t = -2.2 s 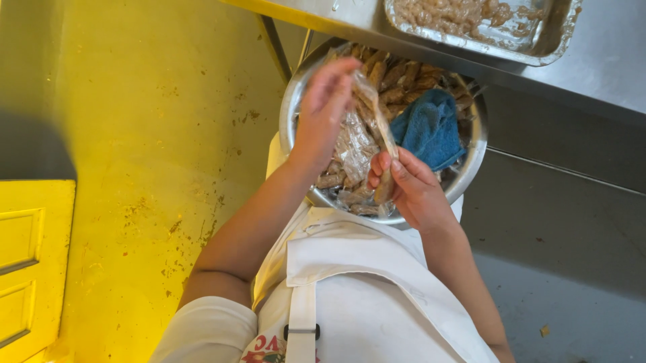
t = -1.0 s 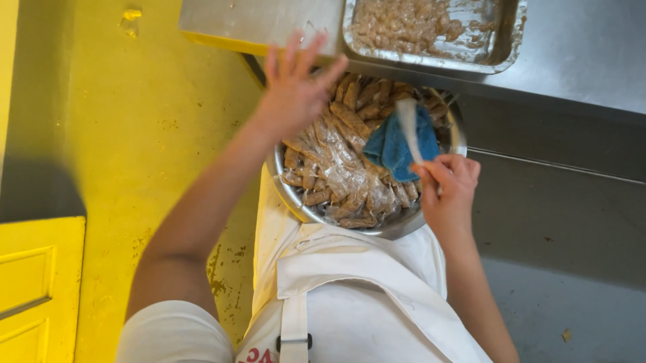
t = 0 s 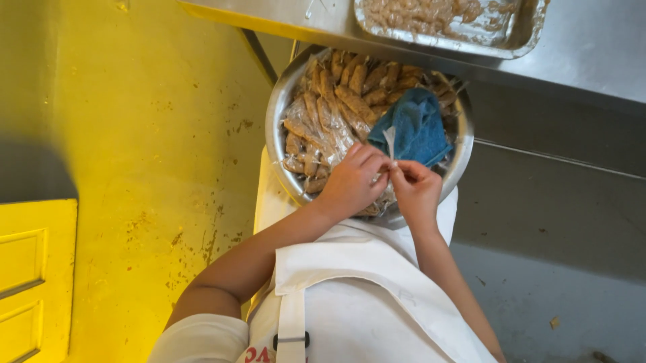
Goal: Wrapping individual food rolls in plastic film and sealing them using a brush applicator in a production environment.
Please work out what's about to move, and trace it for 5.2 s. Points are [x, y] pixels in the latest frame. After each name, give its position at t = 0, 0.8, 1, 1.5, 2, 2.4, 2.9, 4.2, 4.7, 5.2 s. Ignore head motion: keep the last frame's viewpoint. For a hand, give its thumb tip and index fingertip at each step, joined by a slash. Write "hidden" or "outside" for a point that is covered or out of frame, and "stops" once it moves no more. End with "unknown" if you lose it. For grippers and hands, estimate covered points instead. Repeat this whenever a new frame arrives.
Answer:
blue cloth: [414, 128] [414, 128] [414, 128] [414, 166] [406, 152] stops
plastic-wrapped brown food roll: [382, 184] [394, 185] [404, 183] [419, 173] [442, 169] hidden hidden hidden hidden hidden
plastic-wrapped brown food roll: hidden hidden hidden hidden hidden hidden hidden [372, 174] [496, 197] [396, 156]
left hand: [387, 173]/[388, 167] [397, 168]/[395, 167] [423, 144]/[420, 139] [427, 159]/[423, 154] [443, 197]/[459, 149] [404, 52]/[423, 37] [338, 164]/[334, 163] [366, 159]/[381, 143] [403, 10]/[400, 21] [407, 149]/[401, 129]
right hand: [395, 167]/[392, 164] [404, 170]/[400, 166] [417, 162]/[408, 159] [424, 167]/[418, 166] [464, 166]/[458, 160] [338, 175]/[343, 166] [387, 143]/[384, 143] [375, 159]/[373, 169] [512, 180]/[496, 189] [406, 143]/[407, 145]

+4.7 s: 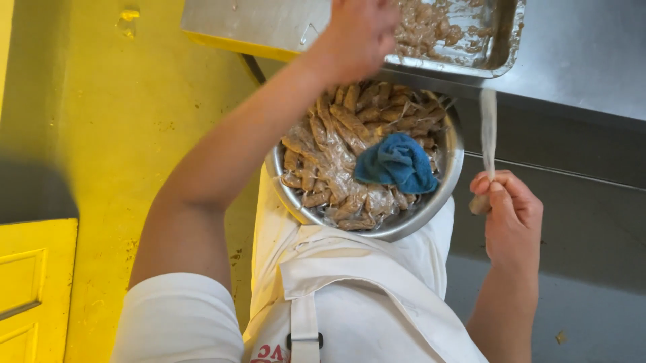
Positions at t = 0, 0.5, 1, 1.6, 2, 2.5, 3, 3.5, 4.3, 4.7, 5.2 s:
blue cloth: [397, 163] [397, 163] [397, 163] [397, 163] [397, 163] [397, 163] [398, 174] [405, 140] stops
plastic-wrapped brown food roll: [480, 203] [386, 167] [374, 163] [380, 192] [403, 194] [413, 197] [410, 190] [419, 178] hidden hidden hidden
plastic-wrapped brown food roll: hidden hidden hidden hidden hidden hidden hidden hidden [360, 142] [359, 145] [367, 170]
left hand: [386, 33]/[384, 43] [395, 159]/[389, 141] [386, 150]/[391, 137] [377, 187]/[378, 181] [408, 180]/[406, 177] [405, 176]/[404, 142] [417, 178]/[413, 178] [409, 193]/[419, 173] [361, 129]/[366, 124] [355, 142]/[353, 141] [370, 116]/[377, 129]
right hand: [494, 186]/[480, 195] [395, 154]/[396, 156] [385, 158]/[387, 152] [387, 180]/[394, 175] [398, 180]/[395, 181] [422, 178]/[413, 179] [414, 185]/[408, 189] [446, 172]/[440, 159] [386, 140]/[376, 124] [390, 151]/[379, 138] [370, 159]/[361, 162]

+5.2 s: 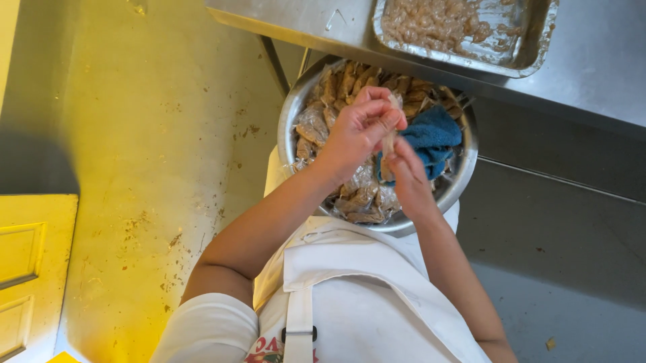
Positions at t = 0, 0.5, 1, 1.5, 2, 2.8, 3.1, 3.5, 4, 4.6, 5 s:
plastic-wrapped brown food roll: [388, 164] [398, 172] [397, 159] [400, 162] [400, 162] [412, 160] [425, 179] [392, 185] [394, 181] [475, 200] [408, 176]
left hand: [399, 109]/[405, 123] [325, 54]/[341, 15] [328, 45]/[332, 34] [415, 146]/[420, 145] [346, 4]/[353, 2] [351, 39]/[383, 10] [346, 90]/[377, 62] [405, 125]/[410, 141] [396, 169]/[393, 164] [404, 49]/[443, 11] [428, 171]/[427, 178]
right hand: [390, 153]/[381, 156] [406, 163]/[395, 169] [426, 153]/[415, 154] [421, 147]/[419, 146] [425, 150]/[417, 149] [433, 161]/[418, 163] [441, 163]/[429, 167] [403, 168]/[391, 164] [396, 172]/[391, 176] [482, 187]/[470, 186] [408, 153]/[413, 152]

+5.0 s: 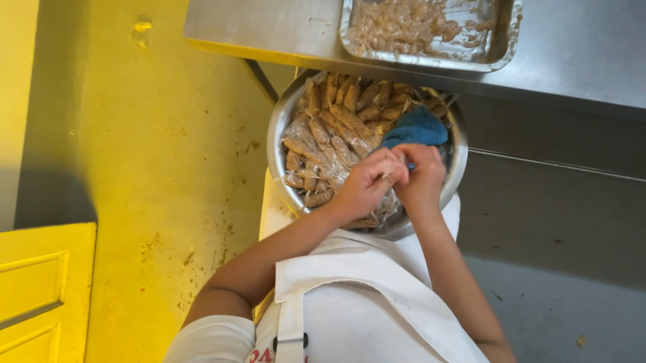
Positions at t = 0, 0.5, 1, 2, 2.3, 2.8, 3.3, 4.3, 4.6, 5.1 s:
blue cloth: [414, 132] [414, 132] [414, 132] [414, 132] [409, 149] [366, 147] stops
plastic-wrapped brown food roll: [390, 178] [383, 183] [385, 194] [409, 192] [398, 191] [397, 181] hidden hidden hidden hidden
plastic-wrapped brown food roll: hidden hidden hidden hidden hidden hidden hidden hidden [353, 173] [367, 174]
left hand: [406, 171]/[407, 178] [391, 175]/[392, 165] [386, 181]/[383, 176] [387, 174]/[382, 165] [399, 163]/[402, 158] [409, 173]/[400, 119] outside/[333, 5] [323, 143]/[330, 139] [353, 161]/[347, 155] [377, 149]/[388, 165]
right hand: [390, 155]/[394, 154] [397, 179]/[396, 173] [391, 177]/[399, 170] [419, 172]/[411, 171] [401, 175]/[397, 176] [415, 171]/[410, 163] [511, 68]/[529, 55] [392, 137]/[393, 127] [362, 160]/[352, 158] [373, 167]/[364, 156]

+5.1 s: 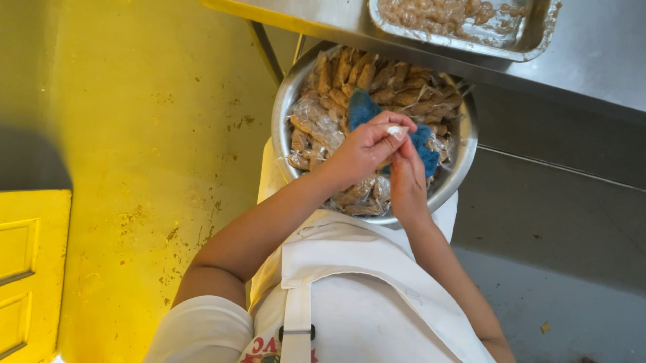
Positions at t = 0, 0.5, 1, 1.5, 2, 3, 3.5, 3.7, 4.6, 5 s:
plastic-wrapped brown food roll: [386, 159] [375, 157] [396, 150] [397, 156] [391, 152] [388, 161] [378, 179] [385, 179] [389, 168] [409, 175]
left hand: [404, 134]/[414, 152] [379, 91]/[378, 117] [327, 29]/[331, 23] [413, 125]/[403, 132] [360, 2]/[367, 21] [406, 136]/[407, 147] [388, 171]/[388, 171] [383, 171]/[385, 165] [397, 161]/[399, 141] [416, 137]/[422, 136]
right hand: [389, 153]/[381, 140] [388, 156]/[380, 164] [427, 142]/[419, 141] [422, 132]/[417, 133] [416, 135]/[412, 136] [399, 152]/[403, 150] [395, 169]/[394, 160] [392, 167]/[401, 159] [401, 163]/[407, 158] [414, 158]/[404, 157]

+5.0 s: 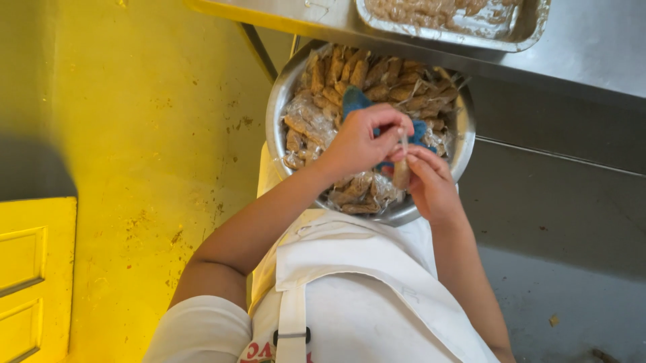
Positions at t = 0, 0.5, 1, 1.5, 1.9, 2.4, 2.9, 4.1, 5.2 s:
blue cloth: [386, 123] [419, 138] [427, 98] [396, 101] stops
plastic-wrapped brown food roll: [401, 172] [410, 174] [436, 149] hidden hidden hidden hidden hidden hidden
plastic-wrapped brown food roll: hidden hidden hidden [346, 155] [368, 145] [367, 174] [365, 161] [391, 139] [385, 164]
left hand: [405, 134]/[411, 133] [412, 164]/[410, 147] [427, 118]/[426, 69] [341, 56]/[343, 35] [367, 118]/[373, 121] [354, 84]/[365, 109] [373, 115]/[377, 139] [402, 123]/[403, 117] [391, 137]/[396, 143]
right hand: [405, 155]/[396, 154] [413, 156]/[407, 160] [451, 133]/[444, 132] [346, 167]/[350, 168] [381, 125]/[371, 111] [377, 150]/[363, 153] [369, 140]/[359, 149] [411, 126]/[409, 123] [402, 139]/[401, 141]

